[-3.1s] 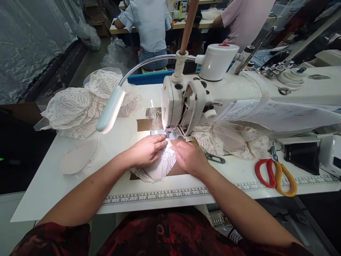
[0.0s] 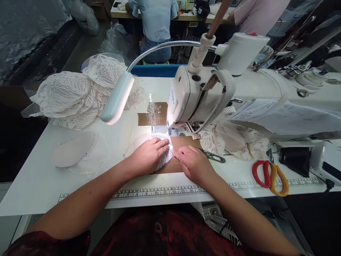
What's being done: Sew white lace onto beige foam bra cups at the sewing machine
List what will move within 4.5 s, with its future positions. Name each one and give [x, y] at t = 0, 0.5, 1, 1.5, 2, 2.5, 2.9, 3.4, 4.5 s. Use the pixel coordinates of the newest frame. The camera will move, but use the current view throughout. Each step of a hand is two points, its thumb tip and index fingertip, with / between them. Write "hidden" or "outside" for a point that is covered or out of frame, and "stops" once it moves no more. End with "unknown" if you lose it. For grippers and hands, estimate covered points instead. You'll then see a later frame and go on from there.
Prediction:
beige foam bra cup with white lace: [151, 150] [149, 137] [148, 132] [148, 129] [148, 131] [156, 157] [155, 157] [154, 153] [153, 151]
left hand: [160, 154]/[170, 147] [158, 143]/[168, 136] [160, 141]/[169, 137] [159, 137]/[169, 132] [160, 139]/[162, 130] [163, 146]/[162, 143] [168, 151]/[168, 140] [165, 150]/[169, 137] [161, 148]/[168, 144]
right hand: [182, 158]/[173, 156] [177, 147]/[171, 147] [178, 145]/[168, 138] [168, 160]/[164, 150] [192, 191]/[181, 189] [177, 153]/[170, 150] [172, 157]/[168, 156] [169, 157]/[167, 156] [177, 145]/[168, 144]

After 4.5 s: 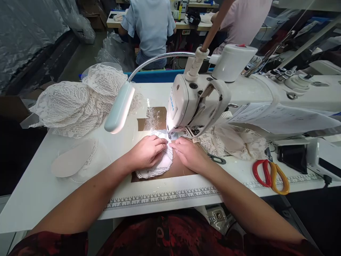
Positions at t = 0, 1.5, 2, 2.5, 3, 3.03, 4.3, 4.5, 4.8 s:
beige foam bra cup with white lace: [155, 156] [155, 146] [155, 142] [154, 139] [153, 137] stops
left hand: [163, 152]/[169, 149] [164, 149]/[171, 143] [163, 148]/[170, 142] [164, 147]/[168, 140] [164, 153]/[171, 147] [164, 152]/[171, 146] [167, 147]/[167, 148] stops
right hand: [178, 149]/[169, 148] [177, 148]/[170, 143] stops

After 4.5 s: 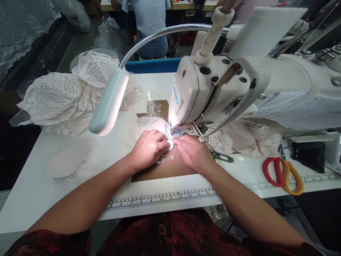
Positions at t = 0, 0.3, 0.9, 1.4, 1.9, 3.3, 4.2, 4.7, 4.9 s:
beige foam bra cup with white lace: [156, 133] [154, 132] [154, 130] [152, 131] [152, 131] [151, 129] [141, 127] [136, 120] [136, 120]
beige foam bra cup with white lace: [70, 159] [70, 159] [70, 159] [70, 159] [70, 159] [70, 159] [70, 159] [74, 175] [127, 201]
left hand: [170, 146]/[168, 147] [169, 146]/[169, 144] [163, 144]/[167, 146] [160, 151]/[166, 148] [168, 141]/[162, 148] [167, 143]/[169, 139] [150, 130]/[148, 118] [68, 170]/[68, 172] [121, 188]/[119, 174]
right hand: [181, 146]/[172, 142] [181, 145]/[172, 140] [178, 143]/[172, 137] [172, 141]/[171, 141] [171, 140]/[171, 140] [179, 146]/[170, 138] [176, 149]/[170, 143] stops

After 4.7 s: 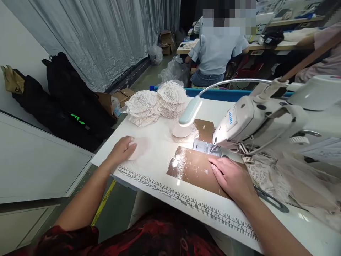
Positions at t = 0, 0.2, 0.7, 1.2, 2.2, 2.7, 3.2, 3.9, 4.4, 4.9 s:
beige foam bra cup with white lace: [136, 149] [168, 179] [198, 166] [202, 172] [194, 164] [193, 162] [192, 162] [193, 158] [193, 156] [194, 153]
left hand: [136, 144]/[133, 145] [169, 167]/[168, 158] [203, 152]/[205, 146] [211, 156]/[212, 155] [204, 155]/[210, 153] [207, 168]/[211, 160] [204, 164]/[210, 157] [206, 163]/[214, 159] [206, 160]/[214, 157] [205, 157]/[214, 155]
right hand: [214, 165]/[209, 160] [216, 165]/[209, 160] [211, 173]/[218, 185] [218, 164]/[212, 162] [219, 161]/[214, 157] [224, 160]/[216, 157] [221, 165]/[211, 159] [220, 161]/[212, 156] stops

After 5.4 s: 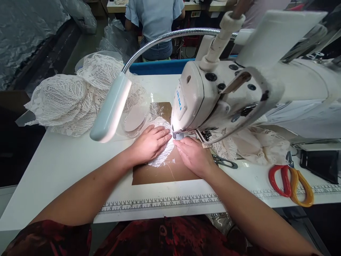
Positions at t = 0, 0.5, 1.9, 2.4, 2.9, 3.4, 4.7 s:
beige foam bra cup with white lace: [158, 142] [157, 140] [156, 138] [156, 138] [156, 138] [155, 138] [154, 133]
left hand: [167, 145]/[173, 136] [169, 157]/[172, 147] [171, 154]/[175, 144] [168, 157]/[174, 149] [167, 159]/[173, 152] [167, 160]/[172, 158] [169, 147]/[175, 142]
right hand: [180, 148]/[172, 140] [182, 149]/[174, 143] [180, 154]/[173, 151] [176, 161]/[172, 157] [175, 165]/[170, 159] [181, 157]/[173, 154] [183, 152]/[174, 148]

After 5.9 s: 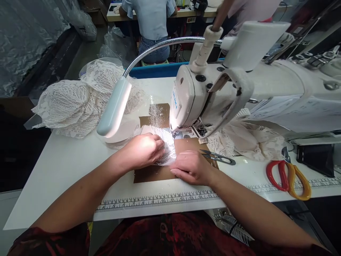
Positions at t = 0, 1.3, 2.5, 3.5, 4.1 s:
beige foam bra cup with white lace: [157, 145] [155, 142] [153, 135] [146, 133] [159, 168]
left hand: [167, 151]/[166, 147] [171, 155]/[174, 143] [165, 144]/[172, 140] [157, 139]/[160, 139] [158, 160]/[162, 144]
right hand: [173, 170]/[174, 173] [177, 156]/[177, 155] [178, 150]/[173, 144] outside/[137, 245] [215, 162]/[209, 154]

